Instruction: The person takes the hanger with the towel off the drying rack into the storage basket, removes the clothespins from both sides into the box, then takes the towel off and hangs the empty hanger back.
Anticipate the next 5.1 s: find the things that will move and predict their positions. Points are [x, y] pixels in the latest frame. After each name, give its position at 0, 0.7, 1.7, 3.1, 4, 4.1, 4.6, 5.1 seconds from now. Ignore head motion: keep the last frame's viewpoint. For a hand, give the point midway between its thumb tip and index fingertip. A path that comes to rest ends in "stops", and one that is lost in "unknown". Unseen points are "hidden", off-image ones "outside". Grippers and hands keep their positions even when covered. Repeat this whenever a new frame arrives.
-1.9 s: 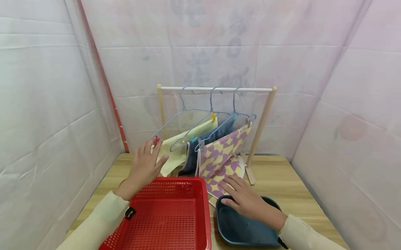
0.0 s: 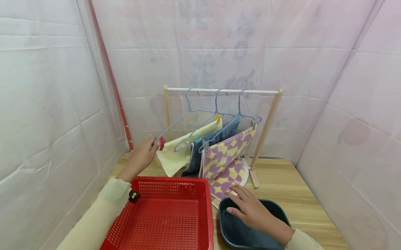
blue wire hanger: [190, 112] [189, 112] [190, 113] [182, 108] [167, 111] [166, 111] [167, 108] [167, 113]
pale yellow towel: [176, 151] [176, 152] [175, 151] [170, 148] [160, 151] [160, 151] [162, 149] [159, 155]
yellow clothespin: [218, 119] [217, 119] [217, 123] [210, 117] [196, 120] [196, 120] [201, 116] [201, 121]
red clothespin: [162, 143] [161, 144] [157, 141] [148, 138] [134, 145] [134, 144] [132, 143] [131, 149]
left hand: [164, 144] [161, 145] [157, 139] [147, 137] [132, 144] [131, 144] [130, 142] [127, 148]
right hand: [233, 204] [233, 209] [233, 209] [235, 210] [234, 211] [234, 211] [236, 213] [236, 214]

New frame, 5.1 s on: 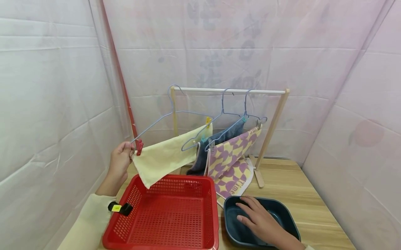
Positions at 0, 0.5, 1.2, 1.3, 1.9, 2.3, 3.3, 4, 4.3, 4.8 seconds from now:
blue wire hanger: [174, 112] [168, 120] [161, 127] [159, 129] [150, 138] [143, 148] [146, 158] [148, 164] [144, 167] [160, 177]
pale yellow towel: [167, 154] [163, 162] [156, 171] [155, 173] [148, 182] [144, 188] [141, 192] [143, 195] [144, 198] [163, 216]
yellow clothespin: [208, 121] [204, 127] [200, 132] [198, 134] [192, 141] [187, 149] [193, 163] [200, 170] [202, 173] [213, 190]
red clothespin: [139, 147] [134, 156] [127, 168] [124, 171] [115, 183] [109, 193] [105, 202] [106, 206] [104, 208] [114, 212]
left hand: [135, 147] [129, 155] [121, 168] [118, 171] [107, 186] [102, 197] [99, 204] [98, 210] [96, 212] [108, 215]
right hand: [243, 213] [243, 214] [242, 214] [242, 214] [241, 215] [241, 216] [240, 217] [238, 215] [236, 210] [227, 201]

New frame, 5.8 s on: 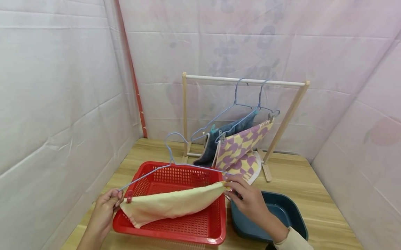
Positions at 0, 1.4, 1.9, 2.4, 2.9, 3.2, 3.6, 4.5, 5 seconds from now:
yellow clothespin: [226, 184] [232, 188] [245, 193] [257, 197] [266, 203] hidden hidden hidden [267, 224]
right hand: [231, 191] [241, 191] [253, 196] [266, 200] [271, 207] [275, 215] [272, 223] [266, 224] [257, 205]

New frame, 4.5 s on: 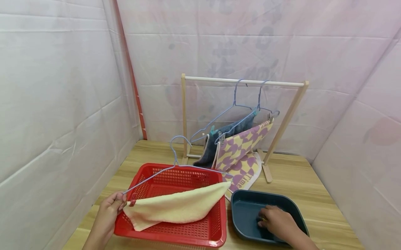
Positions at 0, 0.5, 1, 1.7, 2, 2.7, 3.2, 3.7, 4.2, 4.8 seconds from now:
pale yellow towel: [177, 207] [176, 206] [176, 205] [176, 205] [176, 206] [173, 206] [171, 207] [169, 210] [169, 215] [198, 195]
left hand: [127, 201] [127, 200] [127, 201] [129, 201] [130, 199] [133, 199] stops
right hand: [267, 225] [258, 207] [240, 199] [216, 195] [209, 195] [182, 196] [176, 195] [164, 196] [152, 198] [142, 206]

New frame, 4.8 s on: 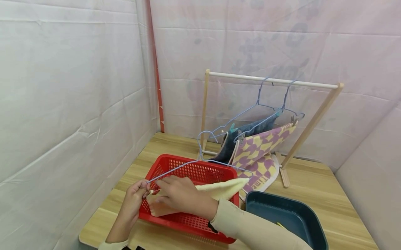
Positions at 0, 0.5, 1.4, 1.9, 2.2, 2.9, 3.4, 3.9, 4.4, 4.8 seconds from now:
pale yellow towel: [213, 192] [212, 192] [213, 192] [213, 191] [215, 190] [188, 201] [193, 201] stops
red clothespin: [155, 192] [155, 191] [158, 193] [162, 192] [169, 188] [187, 179] [201, 176] [216, 176] [246, 180] [256, 182]
right hand: [159, 196] [160, 199] [165, 191] [168, 189] [174, 185] [194, 180] [206, 180] [222, 181] [253, 185] [266, 185]

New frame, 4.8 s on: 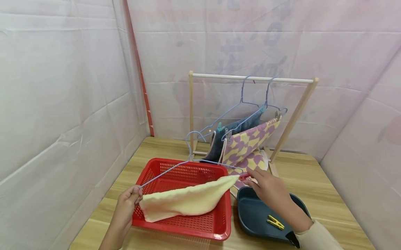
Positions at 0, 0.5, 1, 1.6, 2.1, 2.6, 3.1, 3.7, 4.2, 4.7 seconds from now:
red clothespin: [244, 177] [258, 185] [265, 197] [266, 204] stops
right hand: [254, 179] [265, 189] [272, 202] [275, 206] [279, 209] [270, 201] [253, 199] [231, 193] [211, 192] [198, 190]

